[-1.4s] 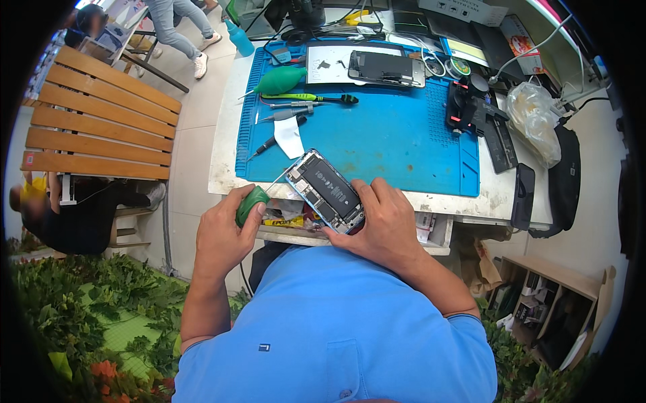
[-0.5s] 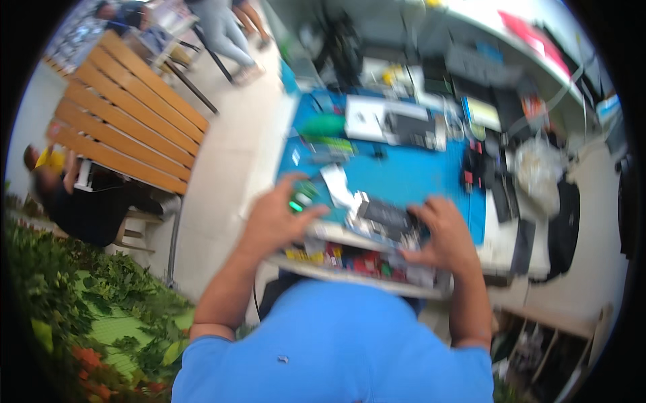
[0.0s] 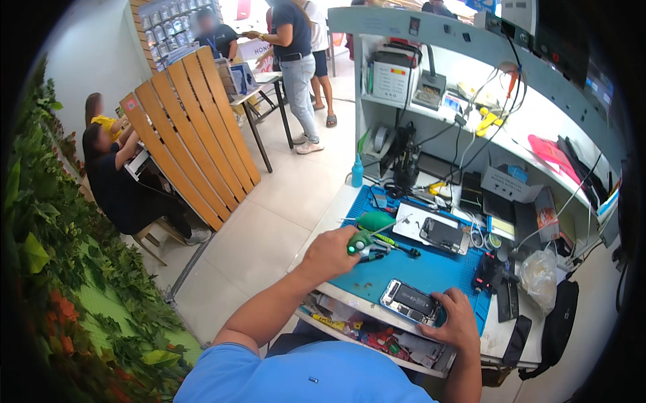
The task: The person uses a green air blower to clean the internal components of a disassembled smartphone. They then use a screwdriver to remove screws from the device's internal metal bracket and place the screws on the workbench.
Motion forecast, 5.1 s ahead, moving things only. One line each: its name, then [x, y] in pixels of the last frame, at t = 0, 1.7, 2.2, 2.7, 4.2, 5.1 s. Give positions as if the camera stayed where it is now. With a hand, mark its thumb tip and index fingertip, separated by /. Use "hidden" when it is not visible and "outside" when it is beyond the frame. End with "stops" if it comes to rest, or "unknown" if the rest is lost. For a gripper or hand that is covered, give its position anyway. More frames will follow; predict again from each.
opened smartphone body with exposed battery: [412, 303] [409, 300] [394, 308] [388, 309] stops
green electric tool with thin metal shaft: [359, 243] [329, 294] [322, 303] [312, 303] [318, 296] [325, 292]
left hand: [359, 255]/[357, 240] [333, 299]/[337, 283] [329, 306]/[328, 294] [318, 307]/[318, 293] [323, 301]/[324, 287] [329, 298]/[330, 283]
right hand: [420, 328]/[436, 296] [415, 332]/[436, 293] [390, 338]/[418, 314] [376, 340]/[408, 313] stops

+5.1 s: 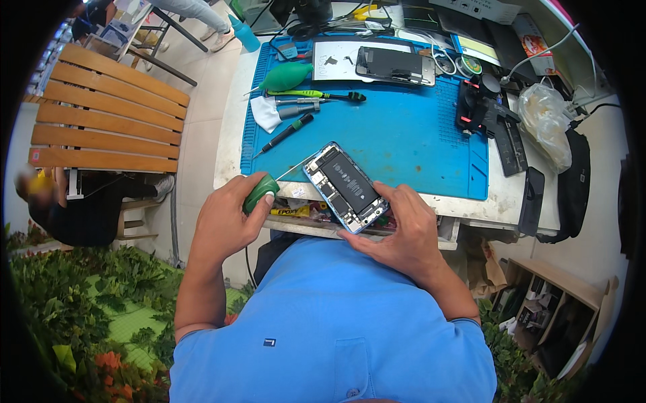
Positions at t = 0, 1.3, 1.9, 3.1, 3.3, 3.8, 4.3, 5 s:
opened smartphone body with exposed battery: [345, 187] [370, 156] stops
green electric tool with thin metal shaft: [260, 193] [261, 144] [263, 144] [285, 135] [288, 134] [299, 131] [308, 133] [323, 129]
left hand: [267, 199]/[264, 179] [265, 153]/[271, 133] [268, 153]/[273, 132] [290, 146]/[297, 124] [294, 144]/[300, 122] [305, 142]/[310, 120] [312, 142]/[318, 120] [331, 138]/[335, 118]
right hand: [349, 233]/[376, 188] [407, 181]/[400, 136] [409, 181]/[399, 134] [406, 178]/[405, 137] [407, 178]/[404, 136] [402, 174]/[404, 126] [403, 179]/[403, 138] [402, 178]/[406, 116]

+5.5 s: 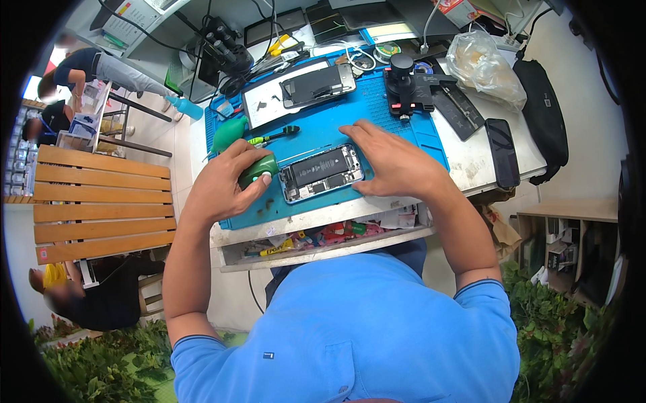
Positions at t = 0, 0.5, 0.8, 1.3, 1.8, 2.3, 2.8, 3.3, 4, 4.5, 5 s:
green electric tool with thin metal shaft: [258, 171] [269, 243] [225, 212] [251, 224] [275, 240] [233, 213] [231, 209] [246, 195] [274, 173] [275, 169] [280, 164]
left hand: [267, 180]/[267, 157] [272, 258]/[287, 230] [236, 223]/[238, 197] [261, 237]/[264, 205] [280, 256]/[294, 222] [245, 220]/[240, 194] [242, 212]/[234, 191] [257, 200]/[249, 177] [284, 181]/[277, 156] [285, 177]/[279, 155] [292, 171]/[286, 149]
right hand: [355, 183]/[341, 130] [356, 254]/[364, 252] [378, 238]/[397, 241] [364, 234]/[374, 226] [352, 250]/[361, 244] [379, 232]/[376, 232] [387, 233]/[384, 227] [386, 235]/[388, 232] [386, 229]/[382, 224] [392, 226]/[386, 217] [385, 219]/[378, 214]

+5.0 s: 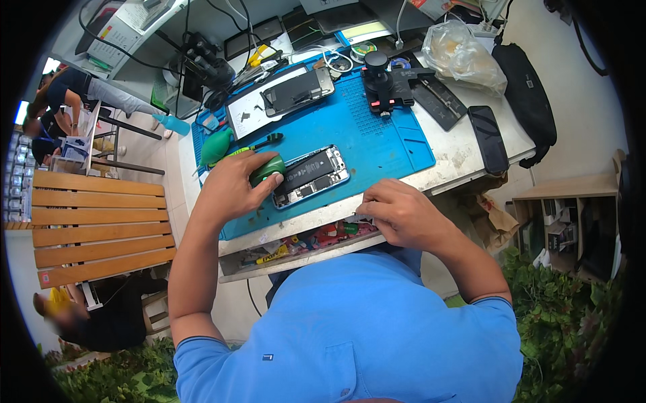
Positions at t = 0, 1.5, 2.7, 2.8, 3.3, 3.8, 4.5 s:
opened smartphone body with exposed battery: [307, 176] [307, 176] [307, 176] [307, 176] [311, 175] [310, 179] [320, 200]
green electric tool with thin metal shaft: [266, 172] [265, 137] [238, 185] [246, 178] [270, 177] [272, 186] [290, 225]
left hand: [279, 178]/[272, 157] [272, 150]/[281, 126] [258, 197]/[246, 172] [273, 196]/[251, 164] [294, 212]/[269, 169] [296, 218]/[262, 180] [310, 251]/[286, 222]
right hand: [375, 217]/[368, 212] [344, 218]/[342, 187] [370, 232]/[372, 226] [366, 232]/[367, 226] [371, 232]/[373, 230] [325, 233]/[320, 207] [334, 225]/[341, 219]

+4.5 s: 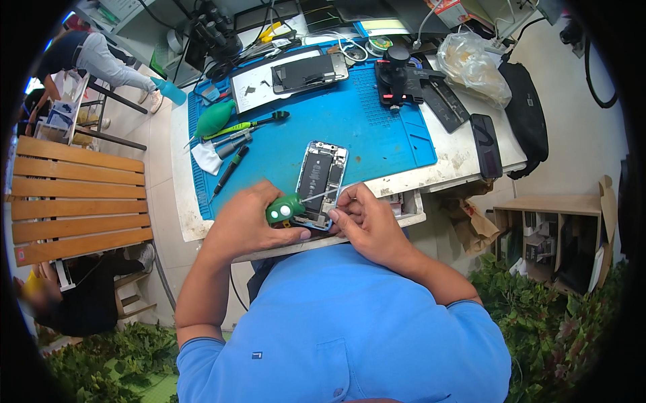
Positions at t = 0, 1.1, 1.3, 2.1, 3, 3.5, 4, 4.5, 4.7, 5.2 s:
opened smartphone body with exposed battery: [320, 185] [323, 184] [323, 184] [323, 184] [343, 170] [336, 178] stops
green electric tool with thin metal shaft: [285, 209] [245, 200] [246, 200] [267, 209] [249, 206] [250, 206] [252, 204] [255, 200] [256, 197] [259, 191]
left hand: [304, 238]/[280, 205] [275, 224]/[253, 192] [275, 224]/[254, 193] [292, 224]/[283, 193] [255, 209]/[250, 188] [256, 208]/[250, 189] [257, 206]/[251, 188] [260, 203]/[254, 184] [261, 198]/[256, 179] [265, 191]/[261, 173]
right hand: [332, 212]/[338, 207] [387, 213]/[392, 209] [387, 207]/[394, 205] [344, 212]/[350, 178] [344, 212]/[369, 150] [342, 224]/[363, 152] [338, 226]/[361, 154] [336, 226]/[368, 158] [337, 224]/[367, 157] [342, 224]/[366, 157]

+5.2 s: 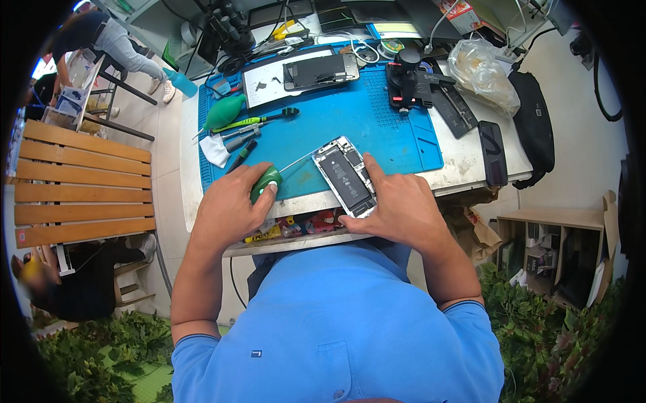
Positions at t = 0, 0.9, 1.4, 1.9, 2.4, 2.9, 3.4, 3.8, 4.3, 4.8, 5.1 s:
opened smartphone body with exposed battery: [345, 178] [346, 178] [346, 178] [347, 179] [336, 162] [340, 162] [340, 162] [340, 162] [340, 162] [339, 162] [338, 168]
green electric tool with thin metal shaft: [265, 185] [274, 171] [278, 167] [270, 166] [251, 180] [273, 237] [243, 216] [241, 214] [239, 211] [242, 195] [246, 197]
left hand: [271, 186]/[268, 168] [281, 176]/[275, 156] [283, 172]/[277, 153] [277, 169]/[271, 151] [264, 184]/[262, 161] [275, 256]/[295, 223] [247, 235]/[266, 204] [246, 228]/[262, 198] [243, 223]/[255, 194] [251, 194]/[246, 182] [254, 198]/[248, 186]
right hand: [346, 223]/[374, 158] [348, 223]/[373, 158] [350, 225]/[372, 158] [354, 222]/[372, 159] [347, 195]/[362, 151] [357, 252]/[363, 244] [389, 240]/[399, 240] [393, 218]/[391, 212] [396, 218]/[401, 214] [352, 208]/[377, 157] [348, 209]/[370, 165]

